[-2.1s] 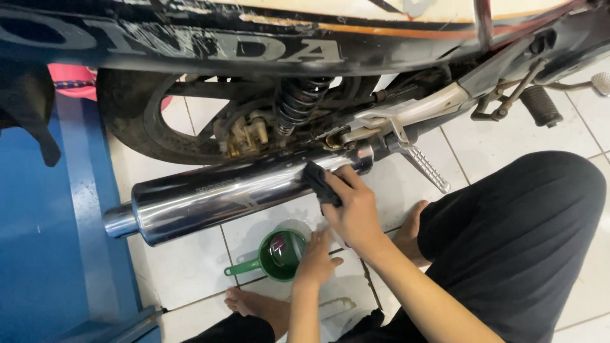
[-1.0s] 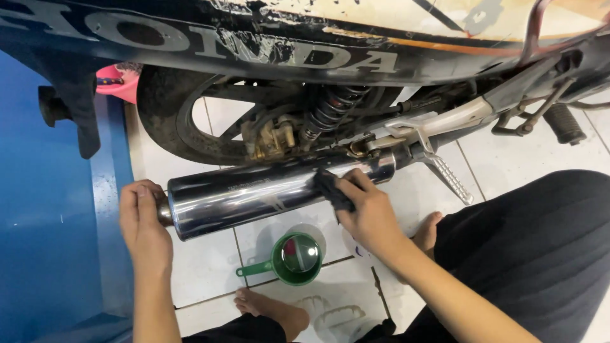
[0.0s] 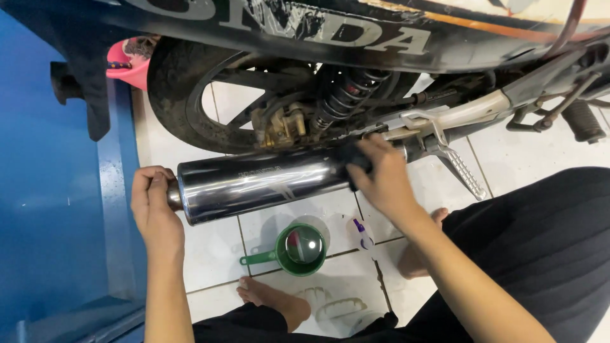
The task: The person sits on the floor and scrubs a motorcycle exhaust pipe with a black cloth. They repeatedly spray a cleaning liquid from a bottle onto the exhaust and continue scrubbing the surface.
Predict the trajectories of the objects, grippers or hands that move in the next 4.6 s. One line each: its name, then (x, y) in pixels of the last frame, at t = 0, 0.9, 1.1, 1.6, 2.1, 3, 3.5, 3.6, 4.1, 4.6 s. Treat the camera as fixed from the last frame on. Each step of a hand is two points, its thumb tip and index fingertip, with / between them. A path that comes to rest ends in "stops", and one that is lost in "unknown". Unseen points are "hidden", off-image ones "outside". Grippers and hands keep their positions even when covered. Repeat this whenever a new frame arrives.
black cloth: (354, 160) (326, 174) (336, 154) (309, 169) (323, 161) (271, 176) (257, 179) (243, 172) (205, 185) (223, 212)
right hand: (350, 168)/(350, 152) (331, 191)/(325, 174) (333, 163)/(332, 148) (313, 183)/(305, 165) (319, 176)/(320, 156) (281, 194)/(268, 171) (264, 191)/(252, 173) (244, 182)/(237, 164) (223, 207)/(203, 178) (234, 224)/(215, 203)

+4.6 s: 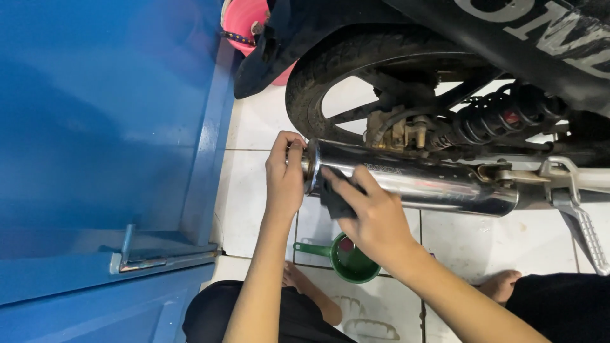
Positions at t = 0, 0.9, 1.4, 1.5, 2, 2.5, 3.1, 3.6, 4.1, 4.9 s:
black cloth: (335, 195) (359, 206) (378, 207) (364, 202) (364, 193) (367, 215) (409, 203) (404, 203) (405, 206) (398, 194)
left hand: (293, 141)/(303, 148) (292, 142)/(302, 151) (291, 142)/(302, 150) (294, 142)/(302, 151) (292, 142)/(301, 150) (294, 143)/(303, 149) (290, 140)/(300, 145) (436, 322)/(403, 314) (408, 300)/(394, 244) (443, 281)/(432, 246)
right hand: (341, 209)/(330, 185) (356, 217)/(348, 199) (376, 204)/(370, 189) (363, 206)/(357, 184) (365, 207)/(364, 188) (372, 229)/(361, 204) (411, 208)/(408, 188) (406, 214)/(398, 183) (409, 223)/(409, 199) (400, 209)/(398, 187)

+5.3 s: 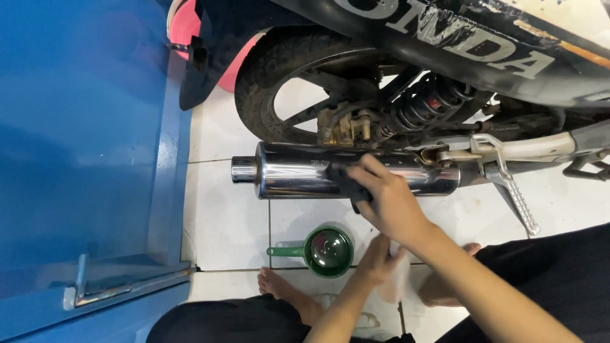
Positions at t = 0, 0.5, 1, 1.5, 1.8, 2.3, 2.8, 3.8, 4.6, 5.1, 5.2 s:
black cloth: (350, 184) (387, 176) (347, 175) (339, 196) (340, 185) (334, 192) (355, 179) (337, 175) (315, 171) (296, 185) (317, 174)
white spray bottle with purple nozzle: (393, 276) (346, 279) (333, 283) (234, 241) (227, 216) (284, 216) (277, 215) (273, 219) stops
left hand: (405, 245)/(402, 232) (344, 234)/(352, 230) (341, 233)/(343, 238) (207, 228)/(210, 209) (211, 197)/(204, 189) (272, 206)/(260, 201) (286, 218)/(257, 198) (284, 279)/(260, 272) (289, 283)/(258, 268) (325, 285)/(313, 298) (329, 272)/(312, 303)
right hand: (362, 198)/(344, 177) (393, 186)/(385, 166) (359, 184)/(343, 165) (344, 203)/(335, 181) (343, 202)/(339, 176) (337, 208)/(336, 181) (351, 186)/(356, 175) (336, 189)/(338, 176) (317, 185)/(315, 168) (303, 199)/(295, 176) (319, 187)/(315, 172)

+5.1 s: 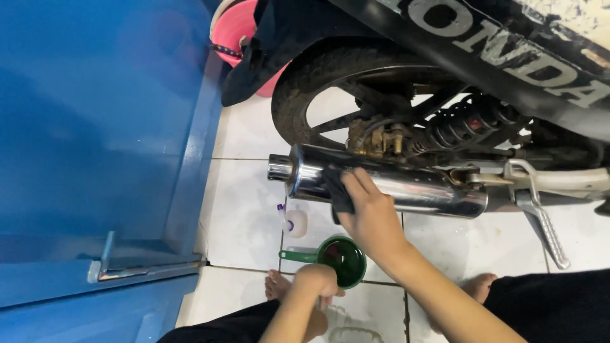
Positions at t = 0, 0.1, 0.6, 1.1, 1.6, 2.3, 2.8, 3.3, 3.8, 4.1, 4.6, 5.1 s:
black cloth: (337, 191) (360, 183) (363, 164) (321, 163) (302, 180) (282, 162) (288, 165) (289, 159) (286, 157) (314, 163) (328, 166) (326, 166)
left hand: (342, 296)/(328, 308) (354, 282)/(333, 310) (287, 137)/(295, 145) (245, 140)/(289, 139) (231, 144)/(290, 137) (231, 147)/(288, 132) (215, 154)/(280, 125) (219, 149)/(284, 123) (220, 151)/(285, 124) (245, 150)/(293, 137) (269, 146)/(287, 151) (270, 146)/(288, 151)
right hand: (342, 204)/(339, 181) (360, 196)/(359, 180) (352, 175)/(363, 158) (315, 175)/(322, 157) (308, 210)/(308, 174) (287, 173)/(293, 154) (297, 185)/(304, 162) (291, 172)/(307, 158) (293, 166)/(303, 154) (312, 174)/(317, 156) (331, 180)/(324, 151) (330, 173)/(323, 150)

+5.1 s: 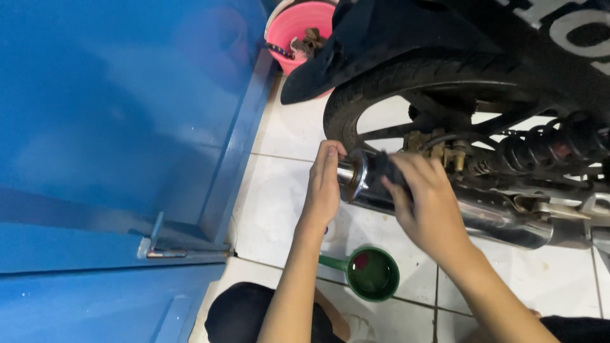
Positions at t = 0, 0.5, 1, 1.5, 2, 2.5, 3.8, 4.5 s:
black cloth: (384, 174) (377, 183) (382, 184) (428, 183) (450, 185) (449, 186) (493, 209) (498, 224)
left hand: (327, 149)/(343, 156) (334, 149)/(345, 162) (334, 147)/(345, 159) (334, 148)/(348, 159) (333, 153)/(346, 164) (333, 154)/(345, 164) (329, 154)/(340, 165) (325, 157)/(334, 166)
right hand: (387, 182)/(384, 158) (386, 191)/(366, 167) (381, 211)/(384, 169) (423, 192)/(421, 173) (442, 184)/(445, 173) (443, 189)/(444, 173) (484, 206)/(493, 193) (491, 226)/(501, 209)

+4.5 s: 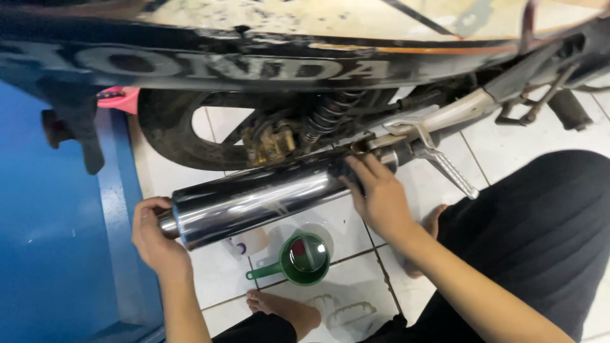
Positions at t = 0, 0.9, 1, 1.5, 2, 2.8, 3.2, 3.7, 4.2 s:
black cloth: (349, 175) (378, 188) (386, 181) (386, 191) (375, 187) (388, 167) (378, 179) (377, 180) (372, 181)
right hand: (345, 181)/(345, 161) (379, 196)/(381, 174) (387, 184)/(392, 164) (383, 193)/(392, 177) (379, 196)/(379, 174) (380, 168)/(384, 159) (380, 188)/(383, 165) (384, 195)/(382, 166) (382, 198)/(372, 169)

